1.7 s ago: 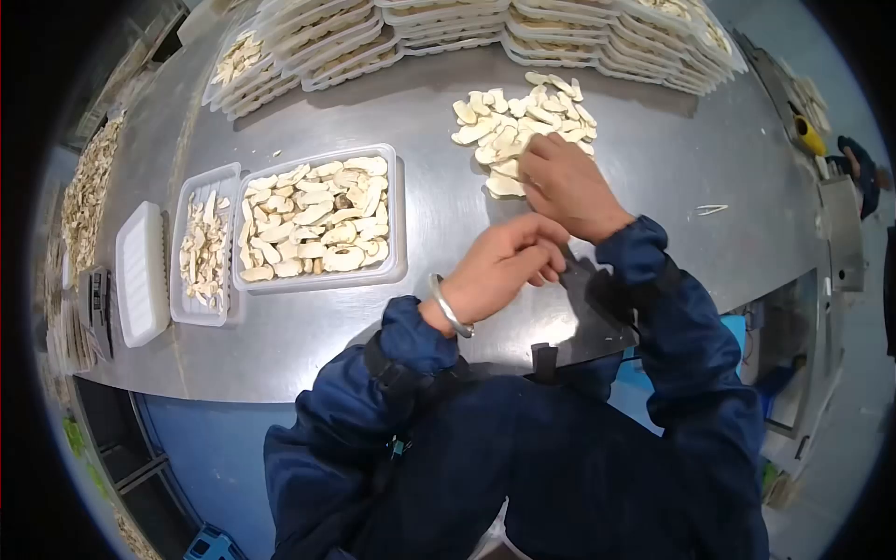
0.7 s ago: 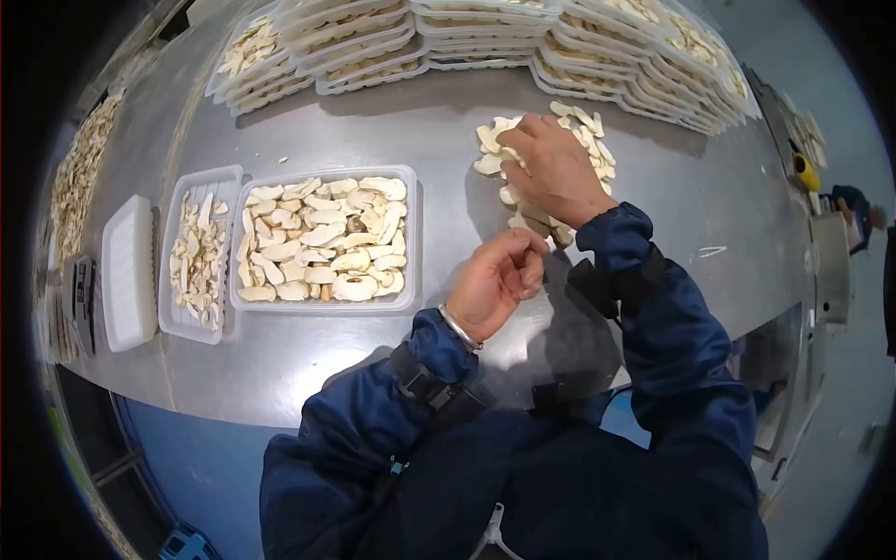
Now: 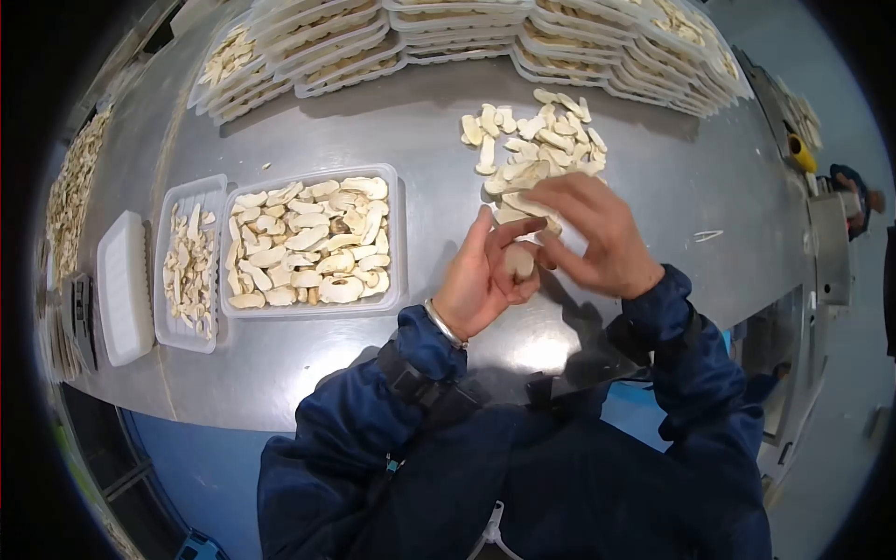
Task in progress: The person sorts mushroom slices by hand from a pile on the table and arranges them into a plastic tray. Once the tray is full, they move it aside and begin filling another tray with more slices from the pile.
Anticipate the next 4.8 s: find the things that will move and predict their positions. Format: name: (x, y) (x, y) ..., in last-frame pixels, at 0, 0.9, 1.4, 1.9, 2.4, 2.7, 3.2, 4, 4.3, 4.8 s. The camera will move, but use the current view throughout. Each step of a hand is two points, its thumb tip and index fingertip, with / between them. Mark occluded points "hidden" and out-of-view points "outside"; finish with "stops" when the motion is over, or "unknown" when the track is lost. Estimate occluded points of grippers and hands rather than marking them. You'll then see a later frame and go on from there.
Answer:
stacked bunch of mushroom slices: (519, 260) (443, 260) (479, 260) (485, 244) (511, 275) (460, 252) (464, 243) (482, 253) (485, 246) (529, 309)
loose pile of mushroom slices: (539, 151) (539, 151) (539, 151) (544, 170) (556, 165) (550, 168) (565, 173) (575, 167) (573, 180) (581, 185)
long pale mushroom slice: hidden (566, 233) (566, 233) (566, 233) (566, 233) (537, 226) (535, 228) (541, 210) (490, 242) hidden
left hand: (502, 216)/(546, 226) (407, 194)/(446, 175) (469, 218)/(497, 206) (519, 242)/(514, 225) (534, 281)/(530, 268) (472, 210)/(476, 200) (470, 209)/(481, 198) (481, 208)/(500, 204) (466, 202)/(501, 200) (554, 277)/(567, 295)
right hand: (550, 228)/(534, 202) (620, 239)/(621, 223) (530, 309)/(524, 287) (571, 222)/(579, 221) (560, 239)/(568, 225) (538, 230)/(548, 220) (578, 232)/(591, 226) (559, 233)/(558, 233) (619, 206)/(612, 197) (620, 245)/(620, 230)

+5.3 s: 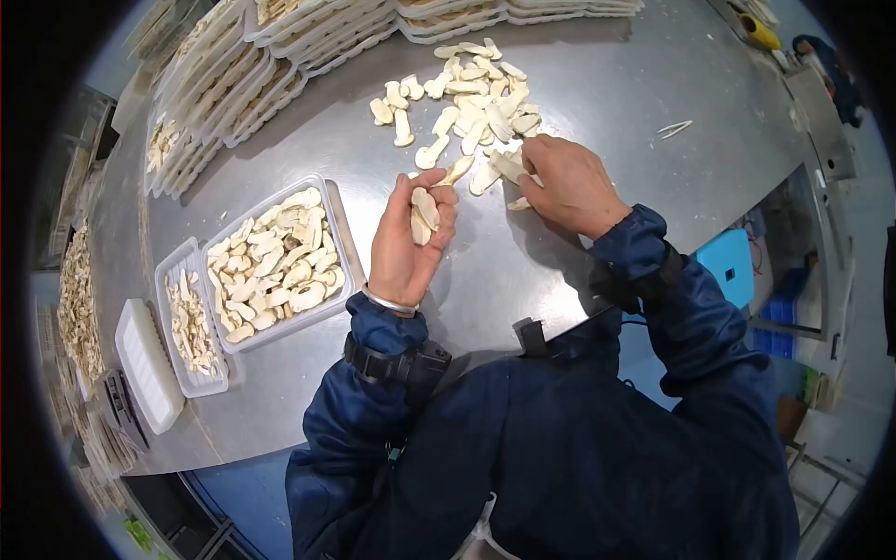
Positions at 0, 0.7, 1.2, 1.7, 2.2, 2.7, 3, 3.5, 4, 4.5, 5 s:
stacked bunch of mushroom slices: (423, 216) (448, 223) (449, 227) (460, 236) (464, 238) (442, 219) (467, 239) (485, 252) (451, 227) (443, 221) (440, 221)
loose pile of mushroom slices: (479, 112) (483, 114) (487, 118) (492, 120) (482, 124) (482, 124) (482, 124) (488, 125) (486, 125) (473, 125) (468, 129)
flat cream mushroom slice: hidden (530, 167) (587, 137) hidden hidden hidden hidden hidden hidden hidden hidden
left hand: (399, 179)/(441, 174) (421, 181)/(467, 179) (431, 184)/(470, 195) (459, 198)/(492, 201) (462, 202)/(493, 199) (426, 185)/(458, 173) (468, 205)/(502, 201) (486, 215)/(515, 208) (442, 189)/(471, 178) (432, 187)/(463, 182) (426, 185)/(458, 182)
right hand: (525, 176)/(539, 167) (549, 173)/(555, 161) (595, 147)/(603, 150) (561, 176)/(568, 171) (553, 159)/(547, 158) (558, 163)/(555, 151) (552, 135)/(527, 110) (572, 140)/(552, 121) (582, 128)/(582, 122) (503, 116)/(513, 109) (486, 106)/(493, 96)

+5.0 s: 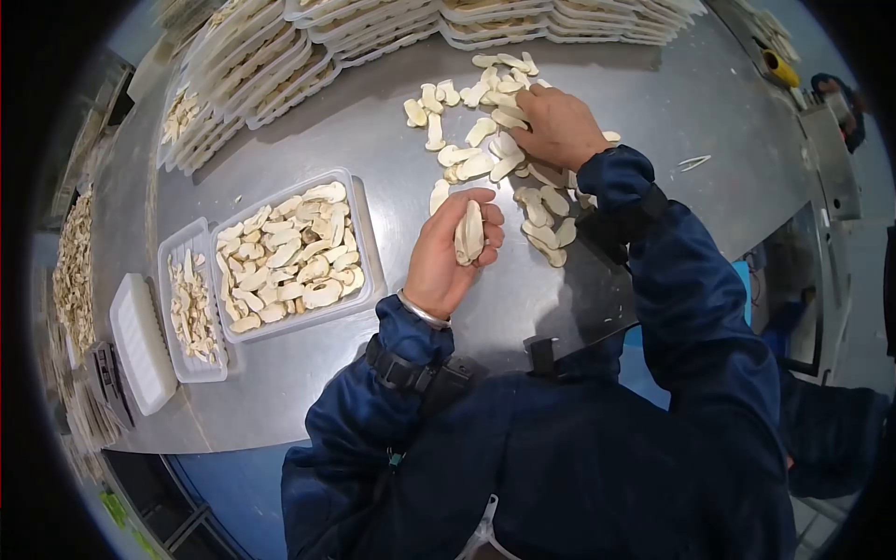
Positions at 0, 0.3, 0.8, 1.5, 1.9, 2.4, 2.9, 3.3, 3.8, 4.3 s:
stacked bunch of mushroom slices: (469, 232) (469, 233) (473, 233) (485, 244) (485, 242) (480, 237) (466, 235) (466, 221) (463, 227) (457, 222)
loose pile of mushroom slices: (501, 143) (517, 143) (515, 140) (522, 140) (525, 137) (518, 132) (506, 131) stops
narrow mushroom slice: hidden hidden hidden hidden hidden (513, 61) (497, 60) (498, 130) (467, 222) hidden
capped mushroom slice: hidden hidden hidden hidden hidden hidden hidden (530, 63) (535, 72) (508, 96)
left hand: (459, 195)/(490, 195) (460, 196)/(491, 196) (463, 194)/(491, 189) (481, 202)/(514, 199) (488, 209)/(514, 206) (465, 195)/(508, 205) (456, 191)/(482, 208) (439, 179)/(470, 160) (445, 189)/(475, 190) (424, 181)/(459, 159)
right hand: (521, 122)/(529, 112) (557, 126)/(570, 130) (542, 131)/(555, 127) (556, 97)/(541, 81) (592, 113)/(583, 113) (557, 98)/(542, 93) (521, 65)/(526, 59) (520, 134)/(512, 130) (557, 74)/(539, 61) (528, 106)/(532, 110)

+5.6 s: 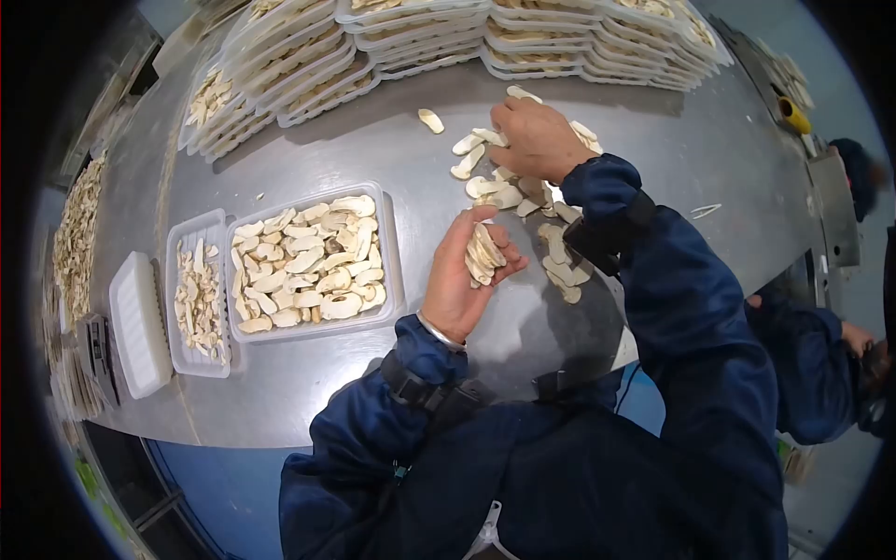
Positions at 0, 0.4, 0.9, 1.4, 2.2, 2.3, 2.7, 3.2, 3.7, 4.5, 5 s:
stacked bunch of mushroom slices: (483, 253) (485, 254) (483, 253) (485, 252) (524, 292) (524, 293) (517, 284) (516, 282) (526, 277) stops
loose pile of mushroom slices: (525, 185) (531, 186) (546, 187) (546, 187) (546, 187) (546, 187) (545, 191) (605, 200) stops
broad mushroom slice: hidden hidden hidden hidden hidden hidden hidden (602, 181) (538, 266) hidden hidden
left hand: (464, 214)/(493, 211) (466, 215)/(496, 211) (462, 214)/(491, 209) (464, 215)/(492, 200) (535, 259)/(553, 248) (536, 260)/(551, 249) (528, 249)/(551, 245) (523, 246)/(547, 246) (527, 245)/(550, 235) (543, 268)/(556, 254) (537, 256)/(554, 251)
right hand: (501, 142)/(505, 127) (510, 113)/(509, 102) (505, 142)/(504, 134) (622, 151)/(614, 141) (648, 189)/(638, 179) (632, 183)/(620, 168) (583, 173)/(576, 165) (607, 187)/(604, 178) (594, 249)/(587, 223) (620, 199)/(624, 190) (632, 203)/(625, 205)

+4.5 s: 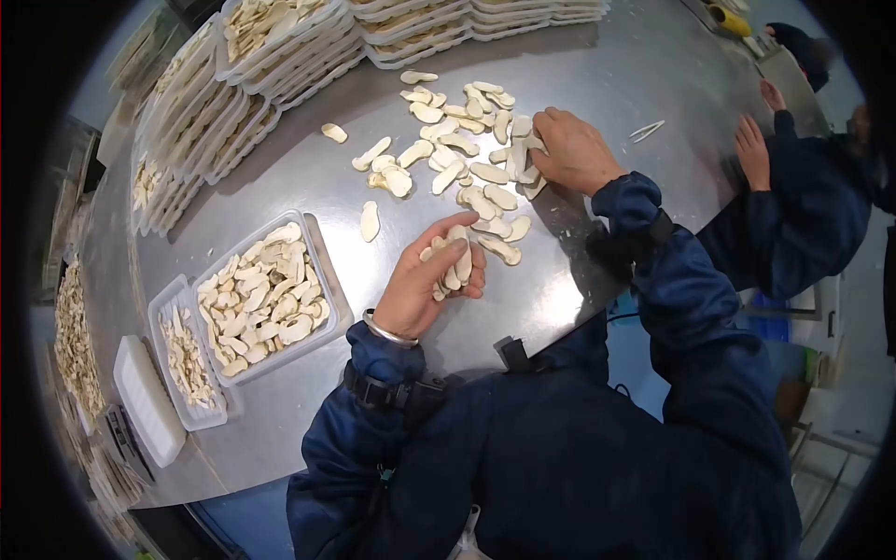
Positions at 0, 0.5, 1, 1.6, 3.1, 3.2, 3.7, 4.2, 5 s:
stacked bunch of mushroom slices: (449, 263) (445, 259) (434, 255) (432, 255) (451, 269) (454, 273) (459, 276) (445, 263) (393, 248)
loose pile of mushroom slices: (469, 154) (469, 154) (458, 149) (445, 150) (444, 156) (451, 157) (448, 154) (449, 152) (476, 148)
broad mushroom slice: (535, 144) (539, 138) (445, 243) hidden hidden hidden hidden hidden hidden
left hand: (458, 239)/(477, 220) (448, 229)/(471, 218) (409, 212)/(462, 211) (413, 214)/(459, 214) (459, 240)/(481, 227) (465, 245)/(487, 235) (471, 251)/(496, 241) (445, 233)/(467, 214) (370, 221)/(375, 197)
right hand: (540, 144)/(542, 134) (551, 145)/(547, 148) (505, 128)/(517, 111) (498, 133)/(512, 125) (484, 120)/(482, 109) (503, 119)/(508, 112) (460, 144)/(469, 135) (455, 171)/(459, 150) (404, 186)/(401, 167)

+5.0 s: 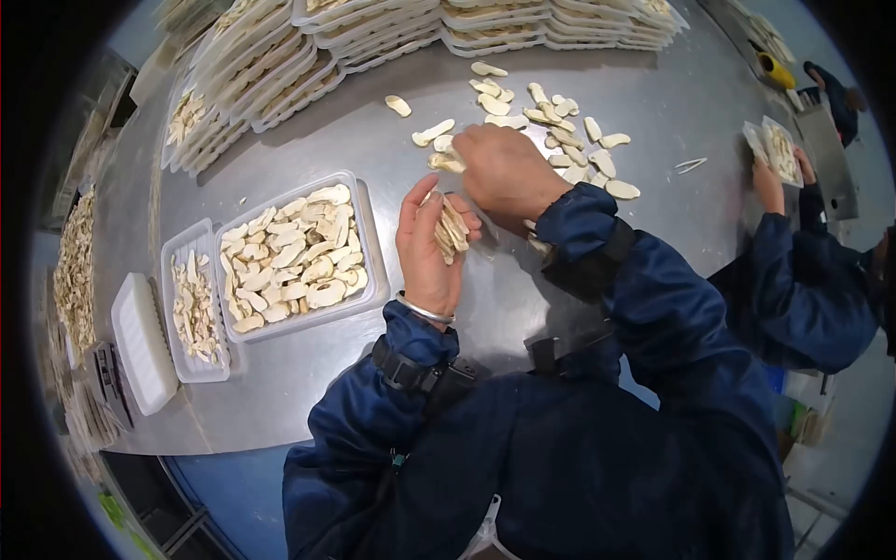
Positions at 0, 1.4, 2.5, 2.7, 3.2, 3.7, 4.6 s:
stacked bunch of mushroom slices: (448, 228) (522, 286) (491, 249) (483, 245) (487, 248) (521, 287) (490, 250)
loose pile of mushroom slices: (539, 140) (539, 140) (552, 157) stops
oblong mushroom slice: hidden hidden hidden (553, 223) (567, 208) (569, 214) hidden
left hand: (432, 197)/(438, 175) (541, 260)/(565, 248) (491, 216)/(510, 200) (480, 211)/(500, 192) (487, 212)/(510, 200) (539, 260)/(559, 248) (491, 218)/(513, 199)
right hand: (467, 170)/(467, 152) (657, 208)/(650, 186) (560, 227)/(575, 215) (549, 228)/(565, 219) (577, 218)/(567, 218) (613, 165)/(626, 161) (541, 157)/(539, 136)

